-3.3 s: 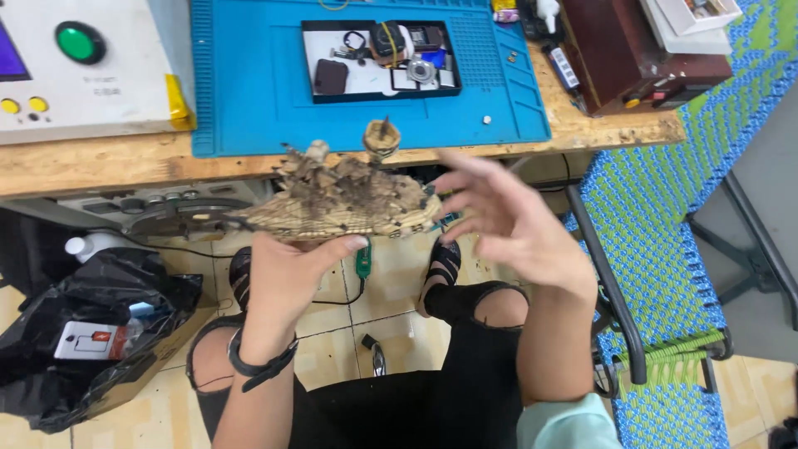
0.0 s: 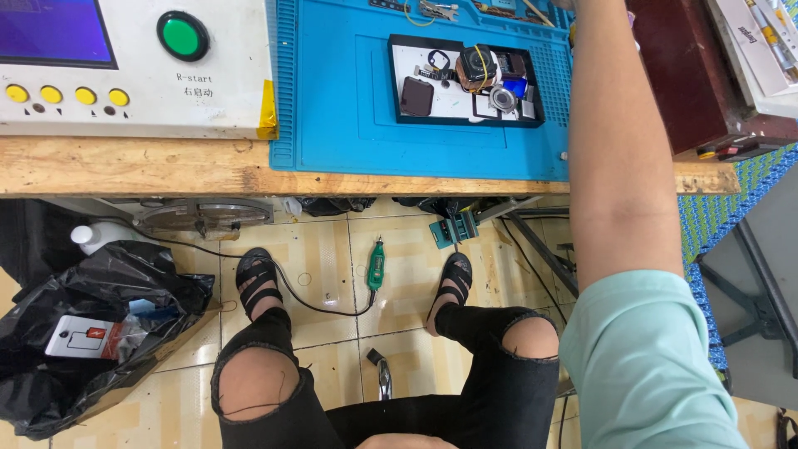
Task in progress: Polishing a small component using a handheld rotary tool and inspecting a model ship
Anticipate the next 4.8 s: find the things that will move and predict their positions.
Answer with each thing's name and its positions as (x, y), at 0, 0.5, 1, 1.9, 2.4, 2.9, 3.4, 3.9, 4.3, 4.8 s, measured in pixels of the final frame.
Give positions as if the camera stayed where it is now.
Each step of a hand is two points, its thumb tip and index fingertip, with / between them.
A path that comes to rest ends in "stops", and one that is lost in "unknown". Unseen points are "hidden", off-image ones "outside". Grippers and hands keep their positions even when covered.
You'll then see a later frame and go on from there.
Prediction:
small white component: (564, 156) (564, 156) (569, 214) (589, 421) (558, 386) (481, 362) (291, 321) (325, 296) (486, 374) (442, 257)
green rotary tool: (375, 266) (375, 266) (375, 266) (375, 266) (375, 266) (375, 266) (383, 271) (379, 285) (473, 381) (563, 342)

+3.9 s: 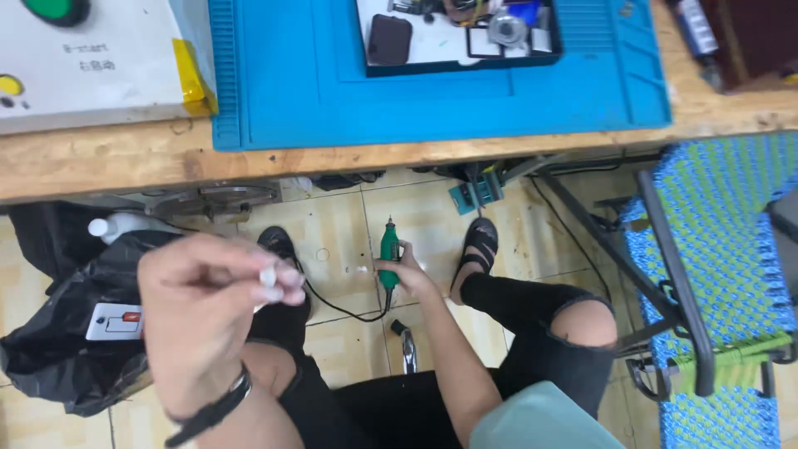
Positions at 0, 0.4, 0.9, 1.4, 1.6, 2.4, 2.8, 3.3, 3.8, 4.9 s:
small white component: (268, 277) (431, 347) (398, 217) (417, 247) (414, 263) (436, 332) (485, 385) (516, 420) (528, 444) outside
green rotary tool: (389, 256) (462, 372) (557, 343) (559, 319) (580, 356) outside (570, 419) (567, 437) (569, 448) outside
left hand: (284, 295)/(272, 271) (472, 448)/(466, 406) (420, 266)/(413, 228) (444, 279)/(440, 242) (443, 297)/(442, 267) (447, 401)/(459, 355) outside/(512, 423) outside outside outside
right hand: (376, 268)/(394, 248) (462, 397)/(447, 313) (541, 404)/(546, 235) (563, 391)/(551, 200) (578, 415)/(569, 233) outside/(566, 329) (524, 436)/(516, 378) (509, 431)/(503, 339) (494, 424)/(512, 372) outside/(511, 383)

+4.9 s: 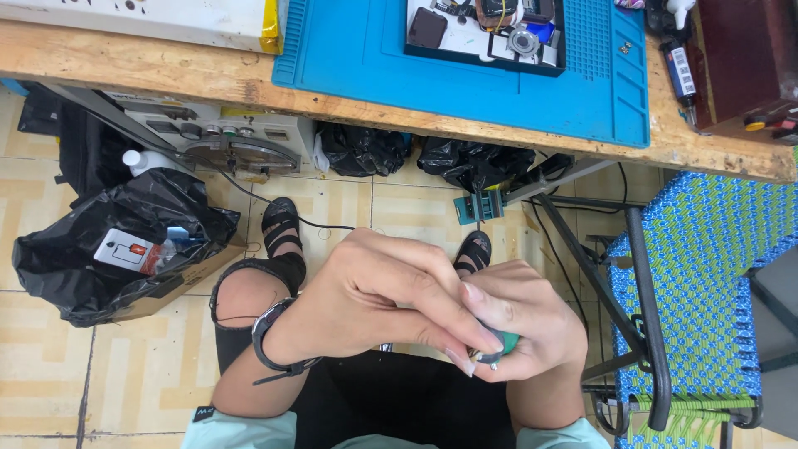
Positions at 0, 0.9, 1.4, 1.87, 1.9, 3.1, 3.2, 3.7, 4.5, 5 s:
right hand: (465, 363)/(466, 289) (461, 360)/(463, 288) (464, 365)/(458, 290) (465, 370)/(459, 294) (466, 370)/(458, 294) (460, 364)/(454, 288) (461, 363)/(455, 287) (463, 366)/(456, 289) (457, 360)/(451, 288) (440, 347)/(450, 287)

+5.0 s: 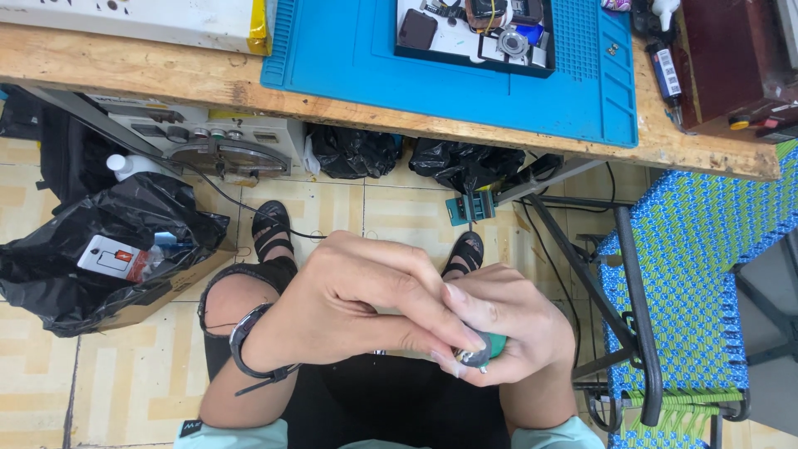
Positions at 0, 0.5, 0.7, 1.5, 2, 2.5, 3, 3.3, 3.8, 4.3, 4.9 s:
right hand: (434, 349)/(444, 289) (447, 360)/(448, 290) (447, 363)/(446, 291) (454, 366)/(444, 291) (442, 361)/(442, 287) (452, 365)/(443, 289) (457, 372)/(445, 296) (461, 375)/(446, 301) (460, 372)/(448, 300) (455, 372)/(449, 296) (450, 366)/(445, 293)

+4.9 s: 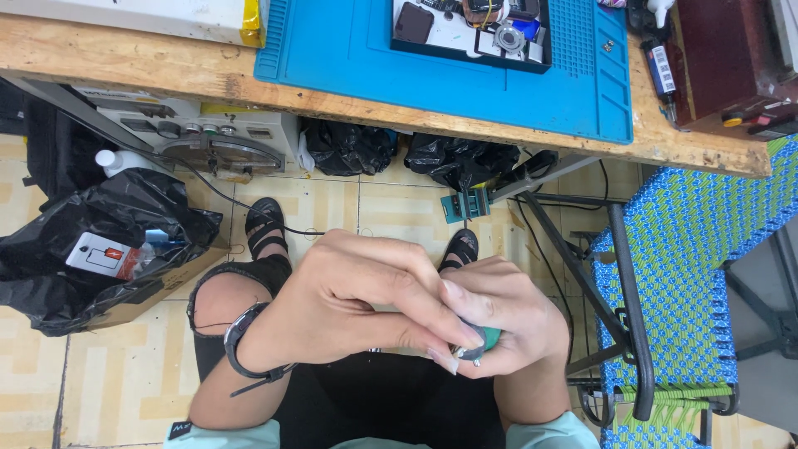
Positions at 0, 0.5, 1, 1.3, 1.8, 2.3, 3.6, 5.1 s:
small white component: (459, 352) (457, 347) (457, 345) (457, 344) (459, 343) (460, 344) (465, 348) (466, 309)
left hand: (449, 357)/(469, 331) (447, 351)/(465, 329) (444, 345)/(463, 329) (447, 343)/(462, 326) (445, 340)/(461, 326) (447, 344)/(465, 326) (452, 349)/(467, 329) (463, 314)/(463, 297)
right hand: (447, 362)/(443, 288) (441, 356)/(441, 284) (426, 345)/(436, 279) (430, 347)/(437, 278) (428, 343)/(436, 280) (428, 342)/(436, 277) (432, 347)/(441, 281) (449, 361)/(455, 260)

